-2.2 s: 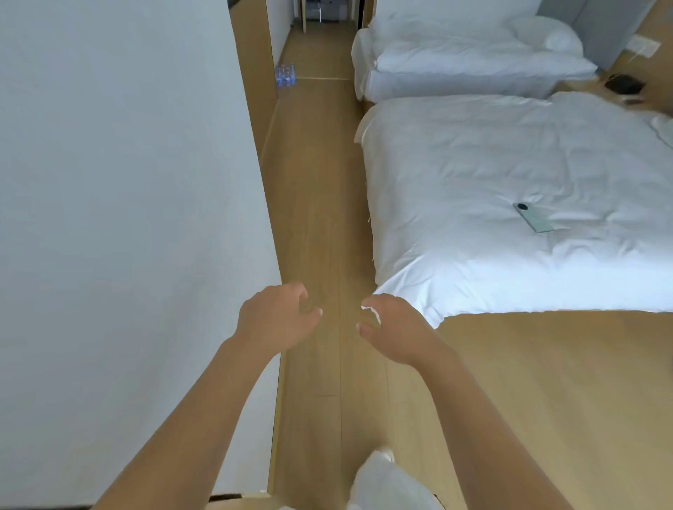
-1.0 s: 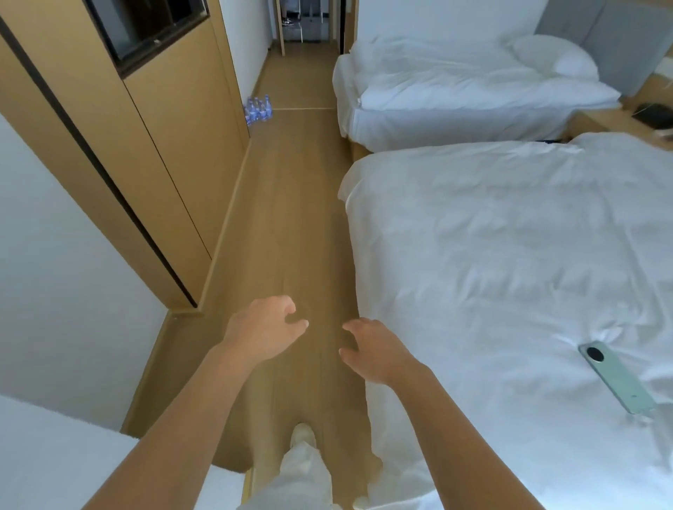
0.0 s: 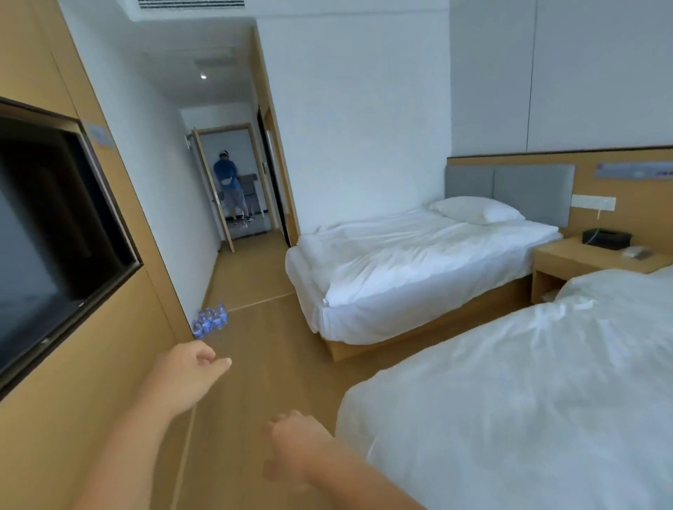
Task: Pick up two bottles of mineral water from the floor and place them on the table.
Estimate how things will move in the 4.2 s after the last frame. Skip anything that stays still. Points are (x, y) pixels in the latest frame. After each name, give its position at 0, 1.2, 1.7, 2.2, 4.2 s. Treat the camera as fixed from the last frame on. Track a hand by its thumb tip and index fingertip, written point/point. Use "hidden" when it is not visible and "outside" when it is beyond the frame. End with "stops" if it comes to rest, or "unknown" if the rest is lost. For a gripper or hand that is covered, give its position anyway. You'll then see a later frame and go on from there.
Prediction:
left hand: (228, 357)/(218, 356) (211, 260)/(206, 263) (214, 258)/(210, 261) (209, 255)/(205, 257) (216, 300)/(210, 304)
right hand: (268, 456)/(276, 431) (222, 268)/(225, 264) (223, 258)/(224, 257) (216, 256)/(217, 254) (221, 297)/(223, 297)

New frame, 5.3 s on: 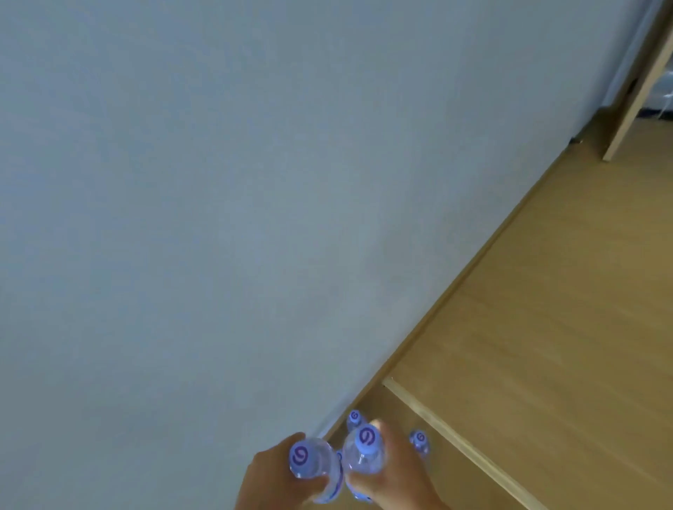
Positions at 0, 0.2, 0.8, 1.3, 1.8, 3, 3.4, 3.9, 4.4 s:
water bottle with purple cap: (318, 469) (203, 463) hidden hidden hidden hidden hidden hidden hidden
water bottle with purple cap: (364, 460) (280, 440) hidden hidden hidden hidden hidden hidden hidden
left hand: (326, 454)/(317, 438) (195, 482)/(167, 470) unknown
right hand: (347, 469)/(360, 438) (249, 485)/(280, 416) unknown

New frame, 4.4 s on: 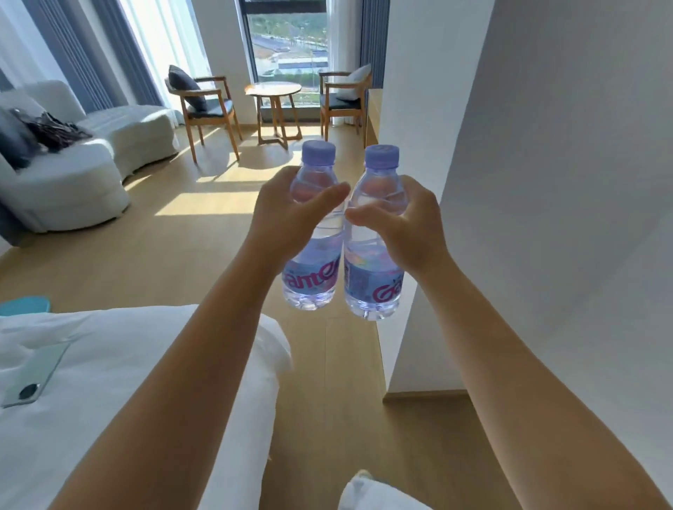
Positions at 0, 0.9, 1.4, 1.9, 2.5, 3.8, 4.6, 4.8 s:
water bottle with purple cap: (313, 227) (299, 83) (319, 71) (332, 59) (352, 54) (385, 67) stops
water bottle with purple cap: (375, 234) (325, 95) (337, 81) (348, 67) (363, 65) (384, 80) stops
left hand: (344, 180)/(333, 179) (316, 67)/(309, 67) (332, 62)/(329, 61) (343, 55)/(340, 53) (365, 58)/(363, 57) (394, 79)/(397, 76) (382, 79)/(379, 77) (383, 51)/(380, 50)
right hand: (350, 202)/(364, 185) (314, 79)/(326, 80) (331, 70)/(340, 71) (342, 60)/(351, 63) (361, 62)/(370, 64) (386, 84)/(395, 80) (383, 77)/(389, 78) (375, 65)/(380, 65)

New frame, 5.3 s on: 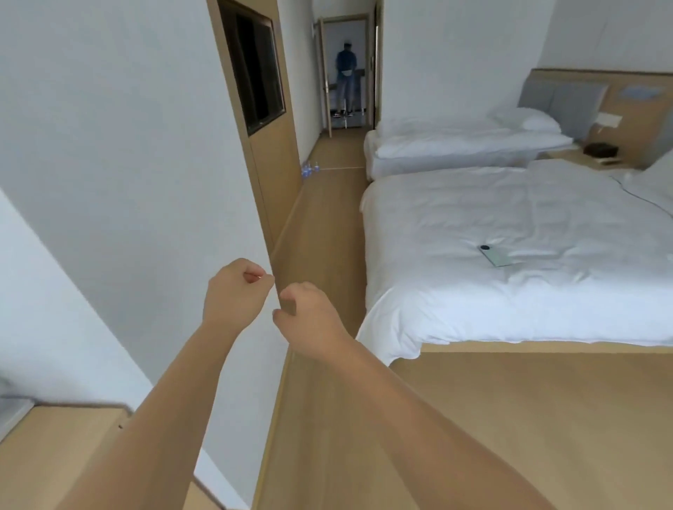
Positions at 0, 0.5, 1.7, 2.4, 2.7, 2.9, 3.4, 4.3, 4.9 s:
left hand: (265, 275)/(267, 274) (283, 199)/(284, 198) (323, 105)/(321, 105) (316, 105)/(314, 107) (321, 107)/(320, 108) (323, 110)/(321, 112) (316, 111)/(314, 112) stops
right hand: (277, 304)/(281, 288) (286, 214)/(290, 213) (316, 116)/(316, 118) (317, 101)/(319, 101) (324, 102)/(324, 102) (326, 103)/(327, 103) (318, 107)/(319, 108) stops

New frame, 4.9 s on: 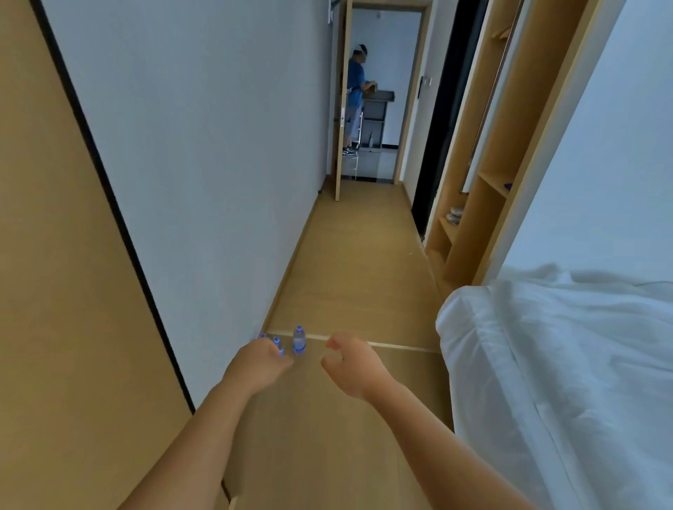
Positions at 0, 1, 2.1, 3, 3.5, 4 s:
water bottle with purple cap: (278, 346) (278, 346) (277, 348) (249, 242) (266, 186) (312, 256)
water bottle with purple cap: (299, 340) (299, 340) (298, 338) (259, 233) (265, 178) (291, 232)
left hand: (282, 356)/(271, 361) (288, 281)/(286, 275) (284, 345)/(277, 350) (254, 235)/(239, 238) (269, 170)/(258, 181) (301, 220)/(304, 258)
right hand: (326, 354)/(326, 346) (318, 276)/(317, 277) (299, 343)/(295, 334) (262, 234)/(254, 227) (270, 179)/(257, 170) (303, 221)/(262, 210)

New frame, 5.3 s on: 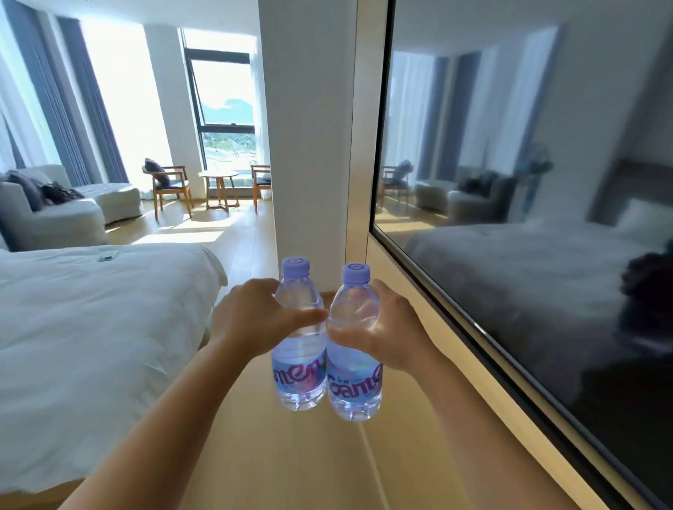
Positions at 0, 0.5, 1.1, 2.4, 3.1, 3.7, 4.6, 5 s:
water bottle with purple cap: (299, 335) (244, 241) (250, 197) (230, 169) (227, 162) (240, 159) (252, 154) (261, 154)
water bottle with purple cap: (354, 344) (274, 240) (271, 193) (243, 169) (237, 162) (247, 158) (258, 155) (266, 154)
left hand: (322, 307)/(298, 298) (258, 222)/(246, 226) (259, 184)/(249, 188) (236, 163)/(229, 165) (232, 158)/(227, 159) (244, 155)/(240, 156) (255, 152)/(252, 152) (263, 150)/(262, 154)
right hand: (330, 330)/(347, 301) (259, 231)/(273, 220) (261, 188)/(267, 180) (236, 165)/(241, 160) (232, 159)/(236, 156) (243, 156)/(248, 155) (255, 153)/(258, 153) (263, 152)/(267, 153)

